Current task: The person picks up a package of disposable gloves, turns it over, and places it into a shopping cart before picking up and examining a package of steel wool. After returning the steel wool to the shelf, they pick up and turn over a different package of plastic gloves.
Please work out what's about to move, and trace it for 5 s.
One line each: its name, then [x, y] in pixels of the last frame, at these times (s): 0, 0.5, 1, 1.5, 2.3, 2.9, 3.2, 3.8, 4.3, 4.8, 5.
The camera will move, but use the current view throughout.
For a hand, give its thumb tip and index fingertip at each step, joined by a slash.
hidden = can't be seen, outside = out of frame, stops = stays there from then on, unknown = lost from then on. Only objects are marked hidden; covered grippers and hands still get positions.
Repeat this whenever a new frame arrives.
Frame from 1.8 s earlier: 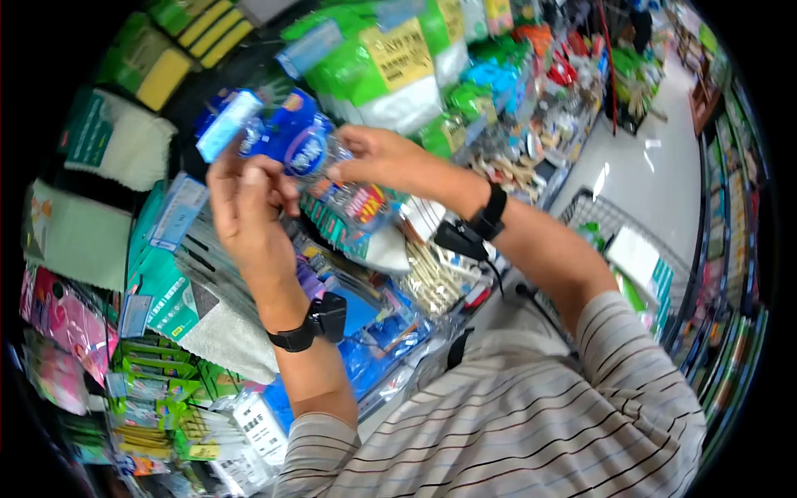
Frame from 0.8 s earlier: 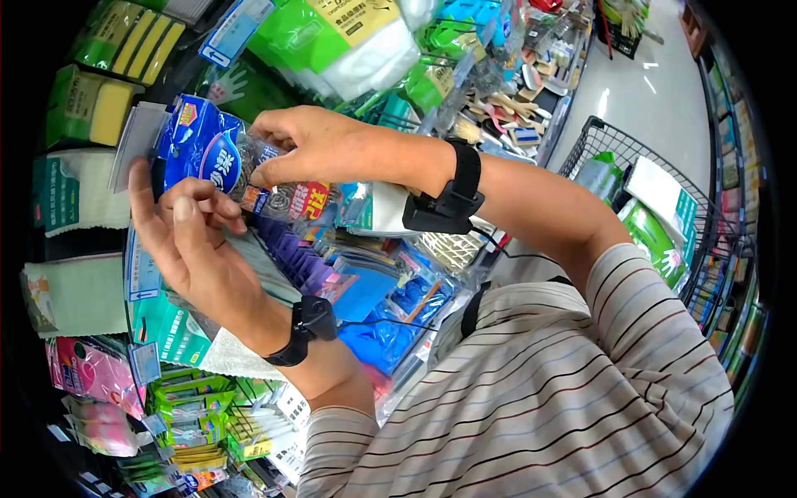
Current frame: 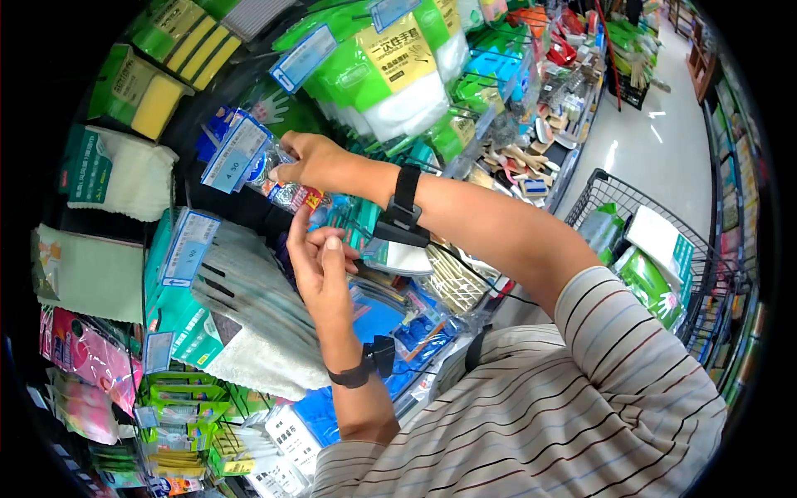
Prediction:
green and white plastic gloves package: [648, 288] [648, 288] [648, 288] [648, 288] [653, 296] [702, 310] [696, 266] [636, 252] [626, 244] [614, 235] [610, 234]
left hand: [334, 238]/[303, 210] [477, 261]/[476, 248] [613, 267]/[609, 257] [650, 282]/[644, 275] [652, 298]/[644, 291] [667, 326]/[680, 287] [690, 312]/[690, 297] [660, 270]/[656, 257] [646, 287]/[637, 267] [639, 287]/[629, 263] [634, 286]/[622, 266]
right hand: [275, 178]/[280, 155] [520, 220]/[513, 222] [688, 290]/[685, 289] [673, 330]/[672, 331] [677, 329]/[673, 331] [722, 312]/[716, 315] [736, 282]/[726, 282] [682, 291]/[669, 278] [674, 284]/[662, 269] [670, 281]/[657, 269] [667, 281]/[655, 270]

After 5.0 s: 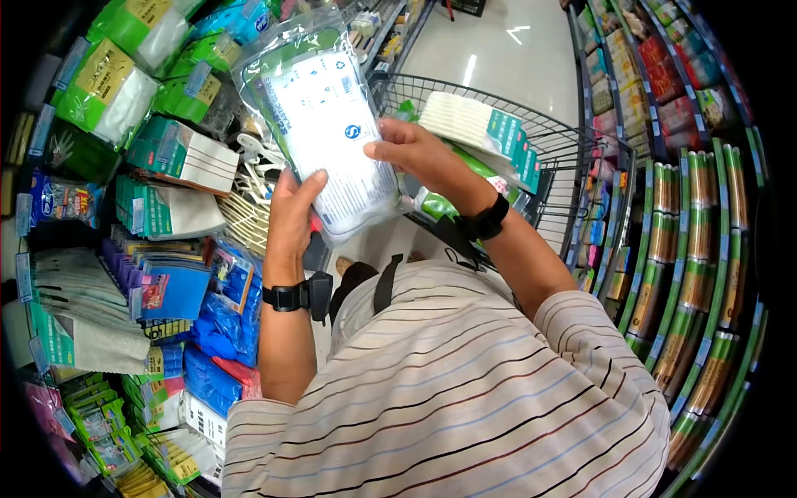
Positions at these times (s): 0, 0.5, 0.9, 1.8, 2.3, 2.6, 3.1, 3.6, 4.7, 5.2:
green and white plastic gloves package: [324, 128] [319, 127] [323, 133] [320, 147] [316, 151] [314, 148] [310, 154] [313, 147] [288, 162] [270, 173]
left hand: [321, 172]/[317, 156] [322, 173]/[315, 151] [310, 176]/[313, 163] [271, 190]/[286, 185] [272, 194]/[286, 185] [283, 189]/[290, 180] [254, 148]/[258, 137] [226, 161]/[235, 152] [214, 224]/[221, 210] unknown
right hand: [369, 150]/[357, 144] [368, 152]/[354, 144] [369, 147]/[357, 138] [357, 133]/[348, 118] [352, 134]/[348, 121] [349, 136]/[341, 125] [329, 177]/[323, 181] [330, 162]/[320, 165] [300, 157]/[295, 165] [271, 170]/[268, 176]

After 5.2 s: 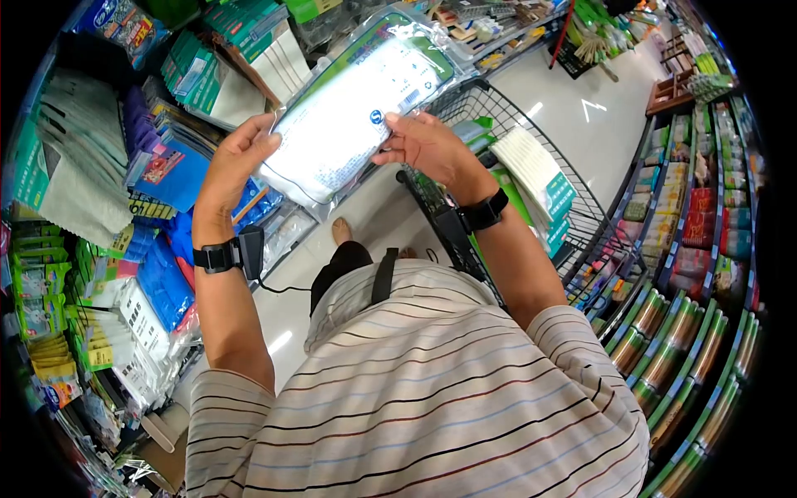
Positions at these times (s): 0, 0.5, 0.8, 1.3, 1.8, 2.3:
green and white plastic gloves package: [359, 112] [336, 110] [325, 110] [310, 108] [296, 106] [283, 109]
right hand: [392, 115]/[379, 117] [355, 124]/[350, 125] [338, 126]/[338, 128] [321, 126]/[321, 128] [307, 124]/[309, 126] [294, 133]/[297, 136]

